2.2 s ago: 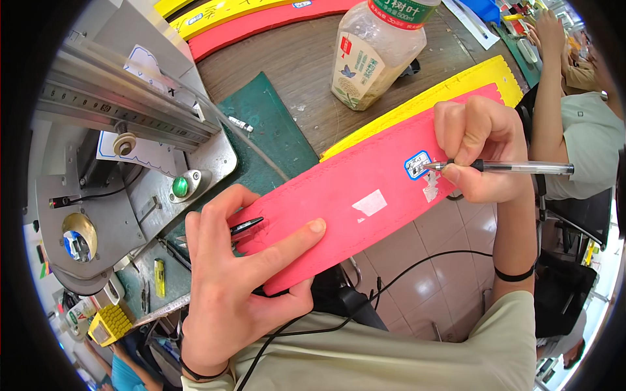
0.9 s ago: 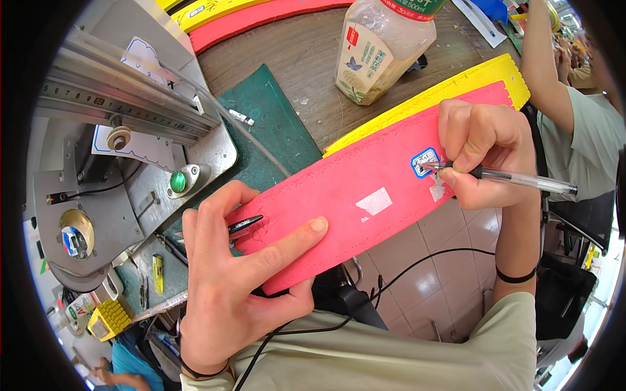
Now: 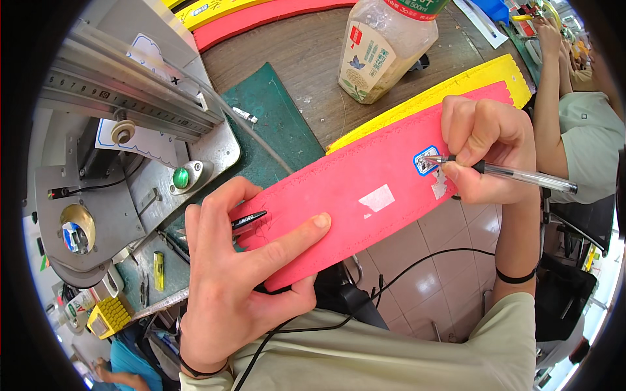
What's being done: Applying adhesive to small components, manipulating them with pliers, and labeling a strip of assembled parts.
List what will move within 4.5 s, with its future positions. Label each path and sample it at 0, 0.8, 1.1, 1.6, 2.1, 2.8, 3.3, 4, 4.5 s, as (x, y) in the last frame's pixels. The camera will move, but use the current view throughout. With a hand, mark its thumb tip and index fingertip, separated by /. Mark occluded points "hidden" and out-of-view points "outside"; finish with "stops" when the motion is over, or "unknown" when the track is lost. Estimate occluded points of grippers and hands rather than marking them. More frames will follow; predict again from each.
clear pen with black grip: (503, 172) (503, 173) (502, 174) (502, 174) (507, 171) (512, 161) (514, 155) (515, 167) (514, 171)
right hand: (448, 173)/(479, 161) (446, 169)/(473, 163) (444, 170)/(471, 164) (447, 170)/(474, 164) (454, 169)/(482, 160) (462, 163)/(487, 148) (458, 162)/(486, 149) (457, 169)/(486, 156) (454, 172)/(484, 162)

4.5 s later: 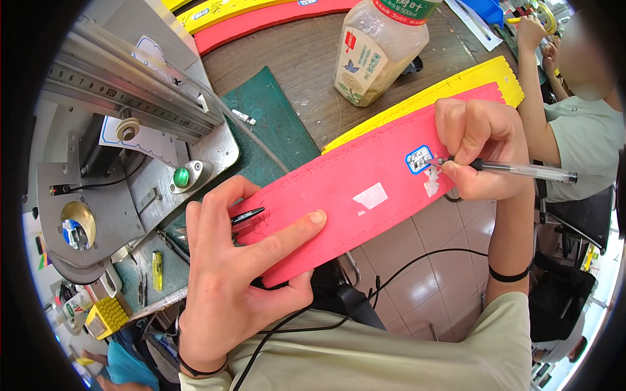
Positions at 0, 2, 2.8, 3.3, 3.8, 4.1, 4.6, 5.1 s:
stack of pink strips with blue-edged label: (365, 185) hidden (367, 186) (366, 184) (379, 167) (436, 124) (444, 116) (438, 114)
clear pen with black grip: (505, 168) (510, 168) (508, 169) (509, 166) (569, 170) (526, 286) (452, 304) (422, 309)
black pen cap: (246, 217) hidden (250, 217) (248, 217) (249, 218) (331, 155) hidden hidden
right hand: (446, 170)/(475, 160) (448, 165)/(477, 160) (447, 170)/(476, 162) (447, 167)/(477, 159) (586, 192)/(586, 180) (514, 316)/(539, 281) (418, 321)/(451, 312) (383, 326)/(409, 321)

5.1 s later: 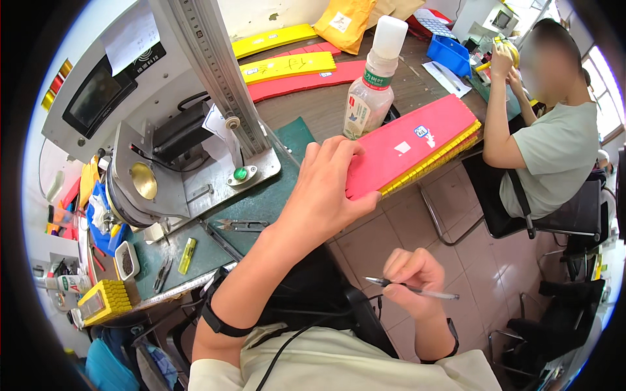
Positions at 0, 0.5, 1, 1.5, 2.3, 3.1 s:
clear pen with black grip: (415, 289) (391, 303) (413, 289) (367, 302) (115, 341) (136, 232)
black pen cap: hidden hidden (315, 284) (293, 304) hidden hidden
left hand: (371, 196)/(360, 153) (367, 196)/(358, 152) (304, 288)/(284, 252) (288, 310)/(266, 281) (111, 321)/(97, 318) (109, 253)/(103, 242)
right hand: (381, 291)/(401, 281) (359, 309)/(376, 298) (379, 296)/(399, 285) (330, 311)/(355, 300) (274, 331)/(268, 280) (259, 336)/(252, 332)

